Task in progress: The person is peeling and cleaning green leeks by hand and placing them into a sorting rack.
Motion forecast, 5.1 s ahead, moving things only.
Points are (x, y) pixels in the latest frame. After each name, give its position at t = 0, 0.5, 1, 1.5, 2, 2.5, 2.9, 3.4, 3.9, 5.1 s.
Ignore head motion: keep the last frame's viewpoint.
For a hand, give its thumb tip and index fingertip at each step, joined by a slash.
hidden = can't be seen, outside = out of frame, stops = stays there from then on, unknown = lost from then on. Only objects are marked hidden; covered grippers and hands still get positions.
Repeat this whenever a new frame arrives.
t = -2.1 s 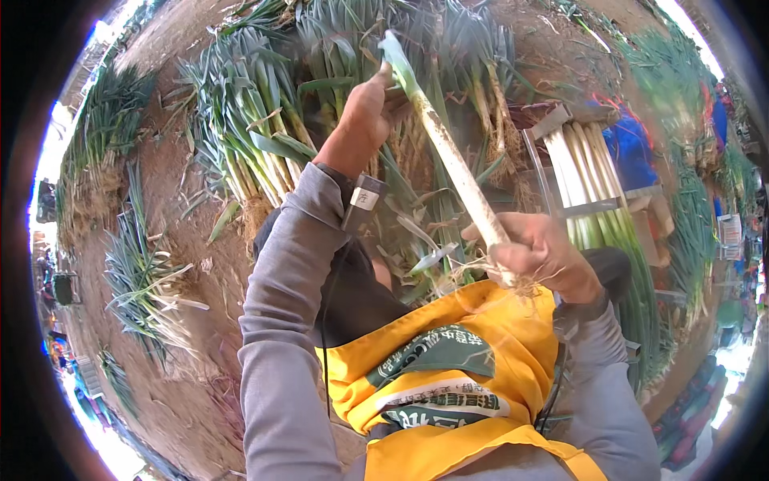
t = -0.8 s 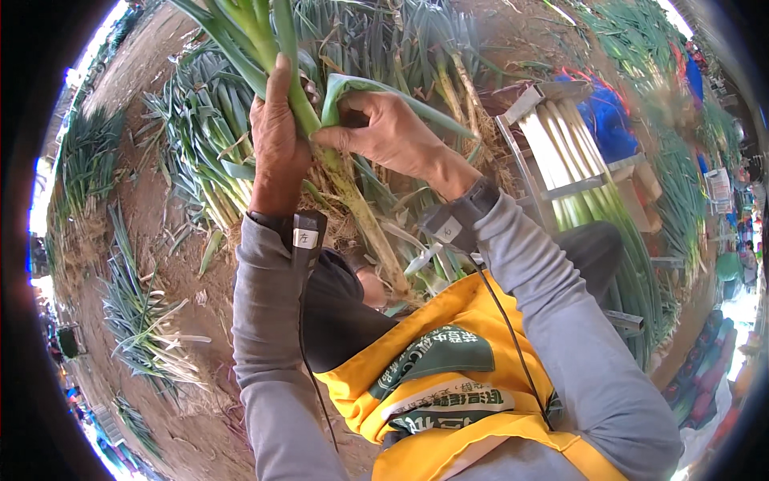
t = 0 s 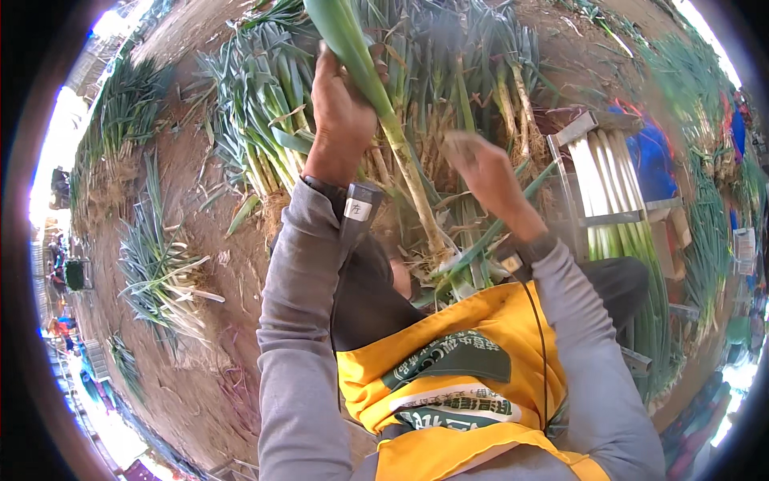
long leek with white stalk: (387, 114) (403, 120) (404, 125) (370, 120) (370, 117) (402, 114) (408, 113) (398, 111) (370, 125) (344, 107)
left hand: (322, 42)/(355, 37) (376, 44)/(385, 32) (382, 47)/(366, 34) (333, 49)/(319, 40) (332, 41)/(327, 38) (377, 49)/(385, 39) (378, 49)/(378, 34) (357, 33)/(354, 25) (313, 37)/(301, 27) (274, 98)/(270, 94)
right hand: (446, 157)/(450, 135) (399, 102)/(405, 90) (411, 137)/(419, 125) (463, 231)/(463, 223) (429, 174)/(437, 159) (419, 145)/(419, 134) (418, 145)/(433, 135) (417, 176)/(426, 164) (463, 260)/(467, 251) (443, 210)/(437, 206)

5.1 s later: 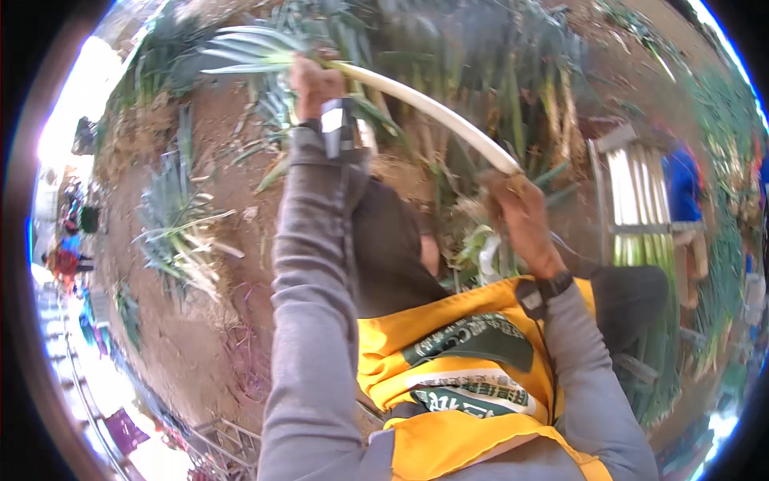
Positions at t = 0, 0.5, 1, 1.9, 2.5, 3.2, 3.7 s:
long leek with white stalk: (373, 79) (346, 88) (385, 22) (755, 259) (648, 236) (650, 216) hidden
left hand: (296, 66)/(292, 62) (280, 73)/(296, 72) (333, 24)/(353, 21) (518, 78)/(523, 82) (523, 85)/(525, 90) (511, 55)/(519, 62) (426, 41)/(445, 44)
right hand: (475, 192)/(467, 188) (536, 290)/(533, 279) (481, 214)/(469, 188) unknown

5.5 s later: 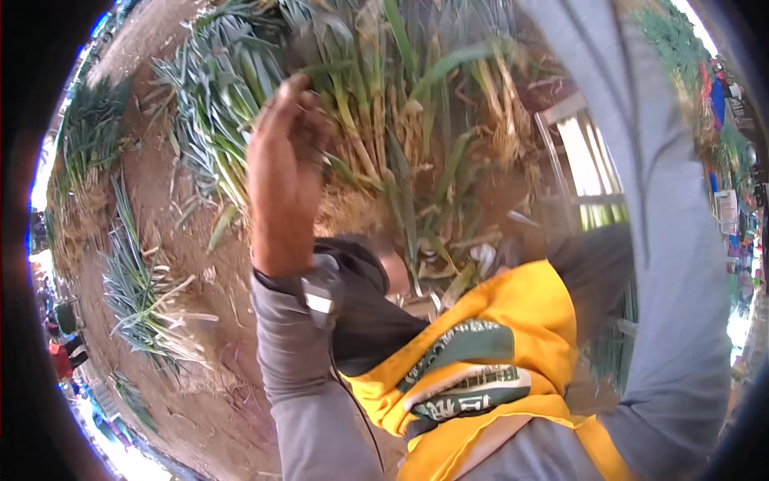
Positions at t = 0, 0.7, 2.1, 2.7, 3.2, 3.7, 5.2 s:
handful of loose green leek leaves: hidden (446, 176) (435, 142) (403, 175) (449, 187) (477, 221) hidden
left hand: (287, 93)/(302, 78) (310, 87)/(338, 63) (325, 75)/(354, 60) (296, 84)/(325, 61) (299, 84)/(315, 62) (312, 64)/(328, 43) (326, 61)/(345, 54)
right hand: outside (443, 161)/(470, 158) (425, 129)/(443, 123) (391, 215)/(418, 188) (440, 207)/(442, 205) (476, 241)/(473, 237) (441, 142)/(441, 150)

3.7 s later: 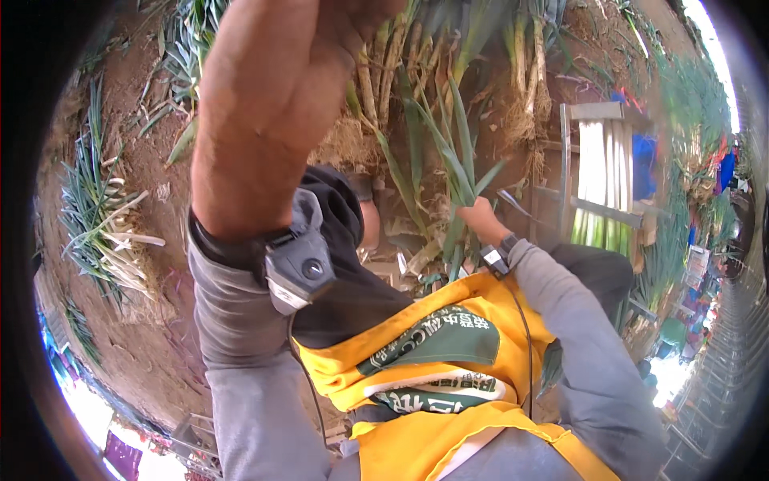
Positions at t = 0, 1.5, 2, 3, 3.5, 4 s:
thick leek with bushy roots: hidden (468, 63) (522, 90) (459, 79) (437, 50) (396, 37)
right hand: (458, 208)/(454, 203) (456, 89)/(451, 100) (514, 218)/(498, 189) (474, 49)/(479, 23) (495, 113)/(487, 88) (460, 124)/(462, 103)

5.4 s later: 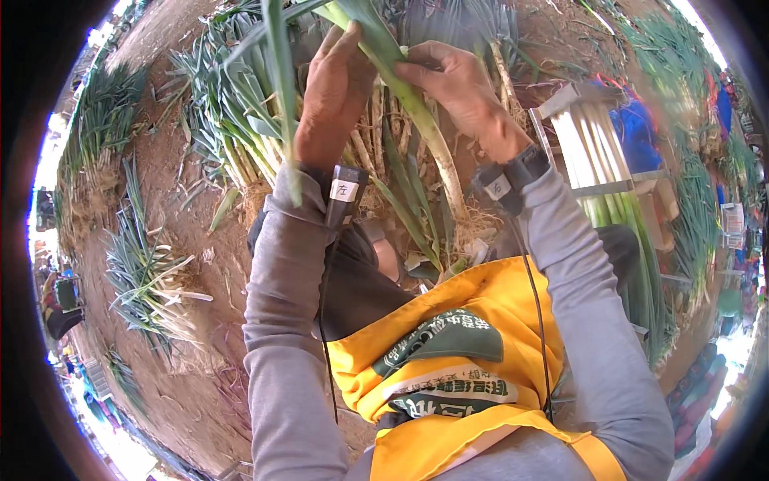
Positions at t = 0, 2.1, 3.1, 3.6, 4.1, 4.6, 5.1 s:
thick leek with bushy roots: (408, 96) (361, 99) (315, 90) (257, 128) (298, 105) (275, 127) (317, 110)
left hand: (355, 28)/(369, 16) (327, 23)/(297, 1) (250, 26)/(220, 22) (196, 90)/(181, 90) (242, 89)/(216, 84) (240, 114)/(223, 114) (251, 80)/(274, 75)
right hand: (400, 68)/(399, 63) (379, 128)/(379, 112) (414, 180)/(416, 154) (424, 221)/(424, 219) (402, 193)/(408, 143) (406, 225)/(402, 218) (454, 243)/(460, 241)

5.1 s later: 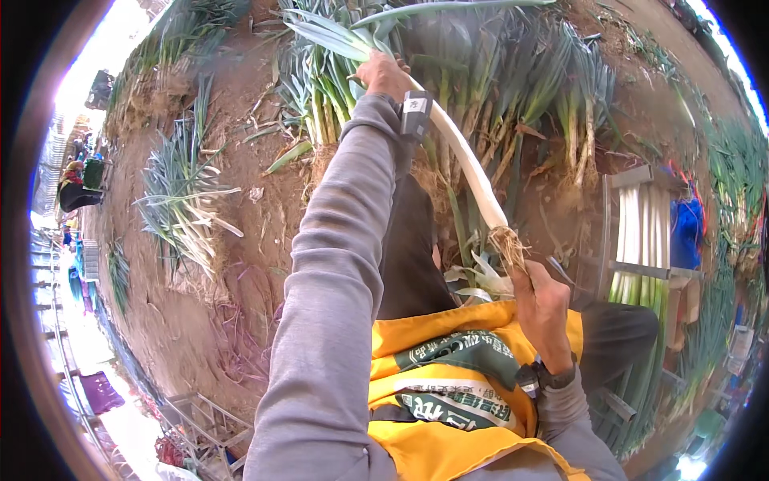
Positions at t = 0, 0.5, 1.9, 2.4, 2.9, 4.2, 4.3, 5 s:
thick leek with bushy roots: (427, 106) (399, 76) (753, 251) (703, 362) (670, 295) (660, 300) (661, 290) hidden
left hand: (363, 51)/(387, 56) (336, 32)/(330, 41) (601, 188)/(597, 195) (611, 179)/(609, 186) (593, 180)/(590, 187) (593, 228)/(585, 228) (595, 225)/(588, 224) (577, 263)/(581, 249)
right hand: (513, 271)/(517, 271) (580, 232)/(571, 233) unknown

